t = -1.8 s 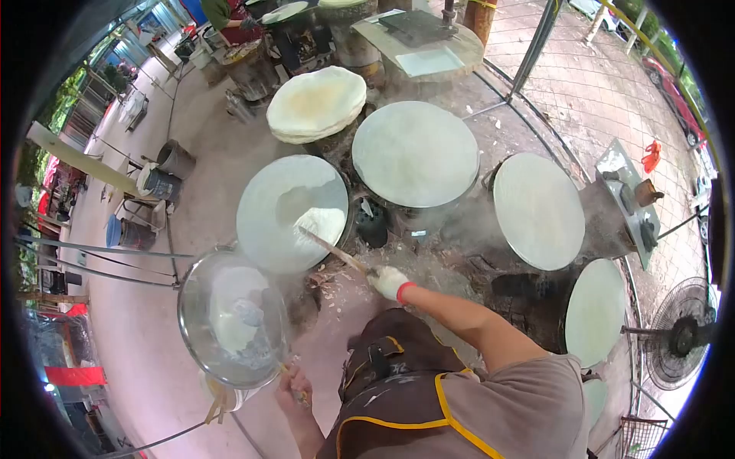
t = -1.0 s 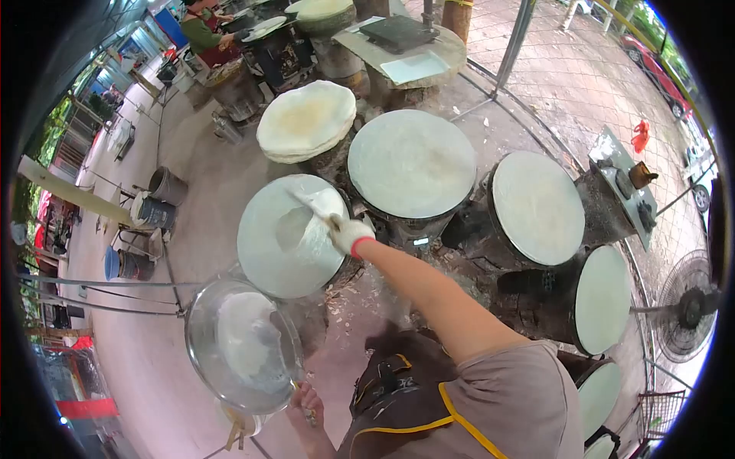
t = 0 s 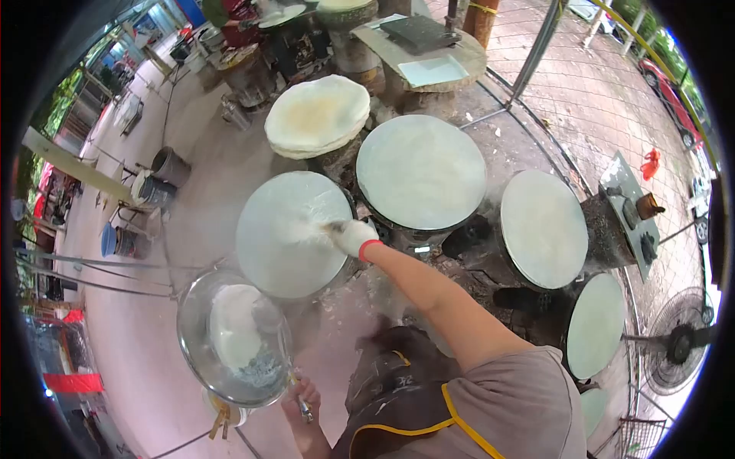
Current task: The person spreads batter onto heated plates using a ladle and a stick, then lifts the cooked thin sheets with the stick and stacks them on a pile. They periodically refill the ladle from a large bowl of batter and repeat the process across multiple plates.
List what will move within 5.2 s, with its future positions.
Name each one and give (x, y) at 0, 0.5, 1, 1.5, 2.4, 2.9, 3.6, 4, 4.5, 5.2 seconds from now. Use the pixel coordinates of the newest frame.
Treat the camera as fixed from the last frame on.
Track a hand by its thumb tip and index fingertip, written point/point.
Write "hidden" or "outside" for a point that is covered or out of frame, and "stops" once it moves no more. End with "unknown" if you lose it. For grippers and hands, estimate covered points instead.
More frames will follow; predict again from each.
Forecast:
long-handled metal ladle: (283, 353) (282, 336) (270, 304) (229, 320) (468, 370) (564, 441) (544, 439) outside stops
long flat spreading stick: (324, 227) (328, 252) (343, 276) (335, 269) (551, 437) outside outside outside outside outside
thin round cooked sheet: (593, 410) (593, 410) (593, 410) (593, 410) (593, 410) (572, 439) (561, 449) outside stops
left hand: (293, 384)/(296, 373) (300, 359)/(299, 364) (292, 328)/(290, 326) (245, 361)/(248, 364) (441, 386)/(431, 394) (548, 451)/(548, 452) (533, 442)/(531, 445) (527, 458)/outside stops
right hand: (332, 231)/(334, 228) (341, 257)/(340, 252) (351, 294)/(350, 287) (340, 295)/(341, 286) (538, 439)/(535, 436) (551, 457)/(544, 458) outside outside outside outside

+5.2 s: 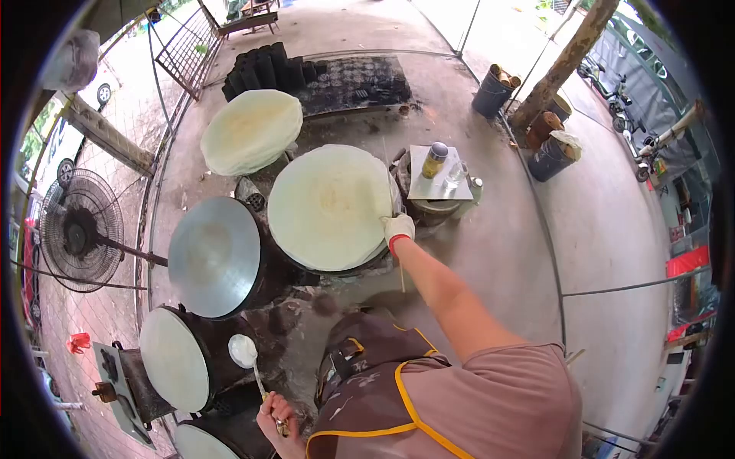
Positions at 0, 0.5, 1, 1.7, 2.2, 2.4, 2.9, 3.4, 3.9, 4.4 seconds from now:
long-handled metal ladle: (257, 379) (257, 393) (253, 389) (236, 361) (242, 370) (261, 396) outside (522, 431) (524, 458) (514, 439)
long flat spreading stick: (394, 212) (378, 165) (273, 88) (198, 91) (225, 159) (228, 157) (254, 393) outside outside outside
thin round cooked sheet: (331, 207) (319, 187) (297, 164) (218, 83) (250, 131) stops
left hand: (266, 395)/(269, 404) (265, 407)/(269, 412) (267, 406)/(270, 412) (252, 371)/(257, 383) (264, 380)/(270, 392) (285, 404)/(293, 410) outside (519, 425)/(518, 422) (522, 449)/(523, 446) (510, 431)/(512, 429)
right hand: (383, 213)/(395, 220) (365, 153)/(367, 154) (258, 121)/(261, 113) (222, 82)/(222, 78) (227, 159)/(232, 154) (228, 158)/(234, 150) (269, 378)/(253, 380) outside outside outside

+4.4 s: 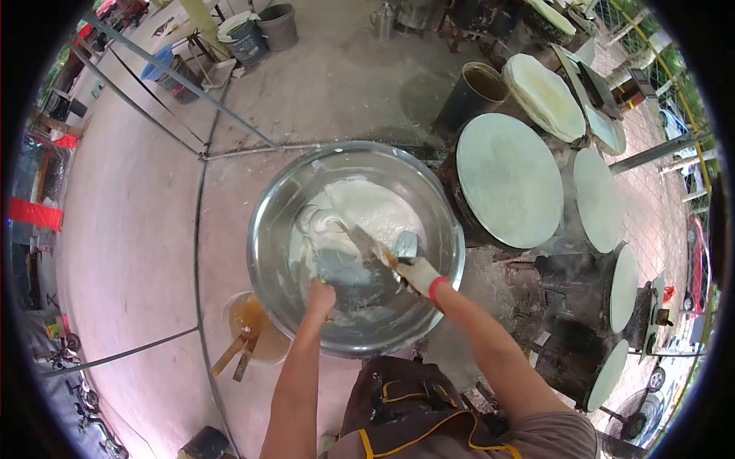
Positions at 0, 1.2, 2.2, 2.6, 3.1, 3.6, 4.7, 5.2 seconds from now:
long-handled metal ladle: (317, 259) (325, 341) outside outside outside outside outside outside
long flat spreading stick: (385, 256) (482, 349) outside outside outside outside outside outside
left hand: (328, 286)/(323, 286) (314, 411)/(314, 409) outside outside outside outside outside outside
right hand: (398, 270)/(397, 276) (493, 368)/(476, 342) outside outside outside outside outside outside

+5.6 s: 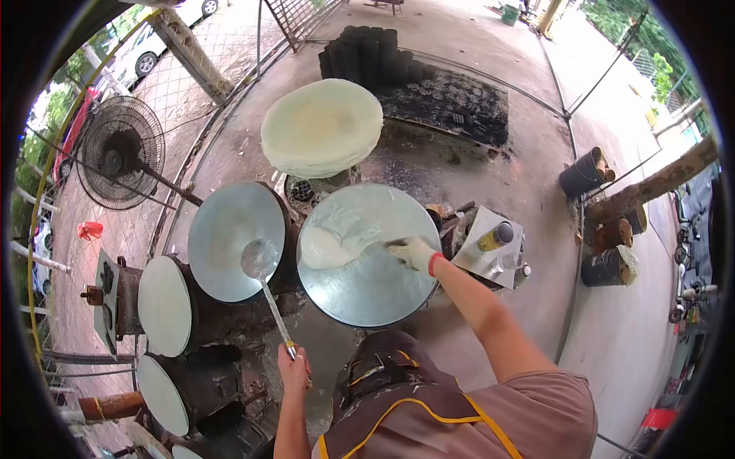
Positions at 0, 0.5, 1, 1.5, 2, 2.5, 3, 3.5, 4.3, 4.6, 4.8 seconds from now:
long-handled metal ladle: (276, 310) (328, 349) (338, 350) (320, 352) (231, 386) (252, 409) (304, 420) (343, 413) (323, 400) (335, 391) (352, 387)
long flat spreading stick: (385, 243) (395, 243) (387, 283) (405, 323) (340, 344) (353, 346) (411, 328) (412, 348) (424, 299) (426, 292) (433, 278)
left hand: (303, 349)/(297, 347) (341, 395)/(333, 391) (349, 397)/(339, 390) (325, 399)/(318, 389) (256, 425)/(254, 420) (264, 438)/(270, 436) (326, 448)/(325, 441) (366, 447)/(360, 436) (335, 434)/(334, 425) (346, 427)/(343, 417) (363, 422)/(360, 412)
right hand: (390, 250)/(390, 252) (400, 247)/(398, 248) (405, 288)/(402, 288) (415, 327)/(410, 325) (334, 356)/(341, 352) (353, 359)/(359, 353) (416, 348)/(415, 344) (425, 361)/(424, 352) (421, 312)/(419, 303) (424, 302)/(421, 294) (437, 286)/(434, 278)

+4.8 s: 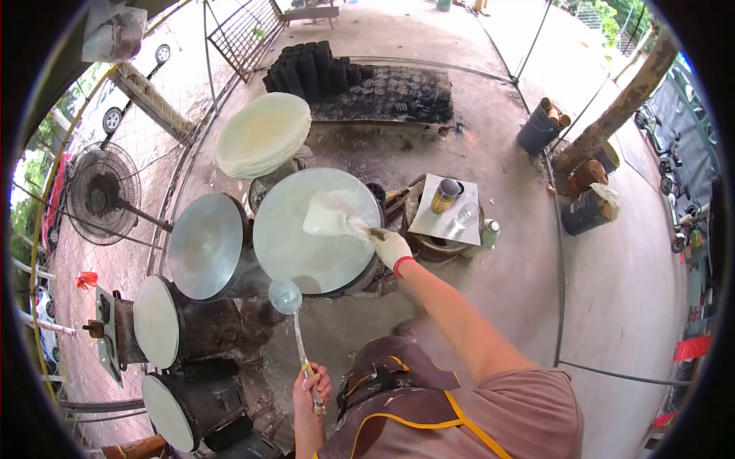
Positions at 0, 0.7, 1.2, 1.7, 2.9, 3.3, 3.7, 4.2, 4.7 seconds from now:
long-handled metal ladle: (300, 339) (302, 332) (314, 285) (282, 307) (190, 230) (179, 232) (165, 247) (162, 266) (153, 278)
long flat spreading stick: (367, 231) (360, 224) (349, 284) (354, 288) (226, 258) (213, 257) (208, 245) (201, 245) (193, 246)
left hand: (317, 376)/(313, 366) (317, 357)/(319, 361) (338, 307)/(337, 312) (288, 338)/(291, 339) (189, 258)/(187, 254) (177, 263)/(175, 256) (162, 277)/(158, 261) (156, 299)/(154, 284) (158, 310)/(155, 302)
right hand: (371, 236)/(371, 232) (361, 228)/(361, 228) (362, 298)/(359, 295) (370, 298)/(364, 290) (220, 258)/(229, 253) (207, 255)/(214, 254) (202, 249)/(207, 247) (195, 248)/(202, 246) (196, 249)/(200, 249)

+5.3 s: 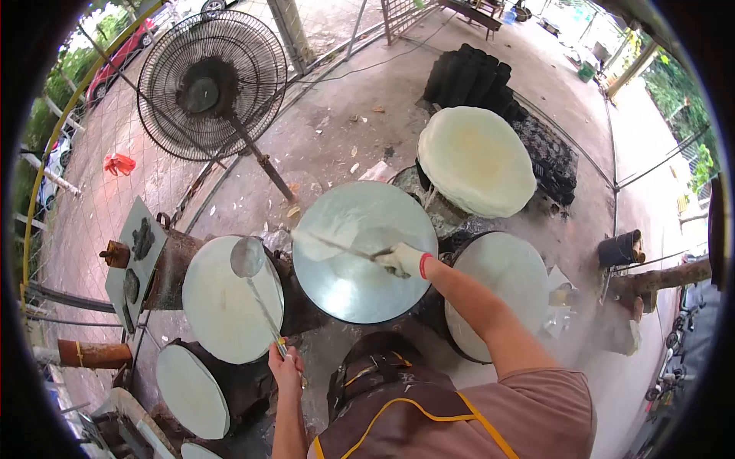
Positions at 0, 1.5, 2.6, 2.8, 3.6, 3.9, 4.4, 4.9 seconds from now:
long-handled metal ladle: (265, 310) (254, 403) (258, 423) (283, 423) (339, 408) (321, 404) (317, 400) (324, 401)
long flat spreading stick: (362, 254) (393, 339) (370, 354) (392, 340) (432, 308) (420, 276) (424, 307) (427, 307)
left hand: (292, 350)/(286, 341) (277, 430)/(275, 419) (272, 449)/(276, 444) (293, 448)/(298, 445) (346, 436)/(353, 429) (330, 435)/(335, 428) (320, 430)/(323, 426) (326, 428)/(329, 425)
right hand: (379, 264)/(380, 267) (392, 350)/(386, 350) (361, 361)/(365, 355) (392, 356)/(392, 352) (435, 324)/(437, 317) (421, 282)/(425, 269) (420, 320)/(425, 308) (422, 307)/(423, 298)

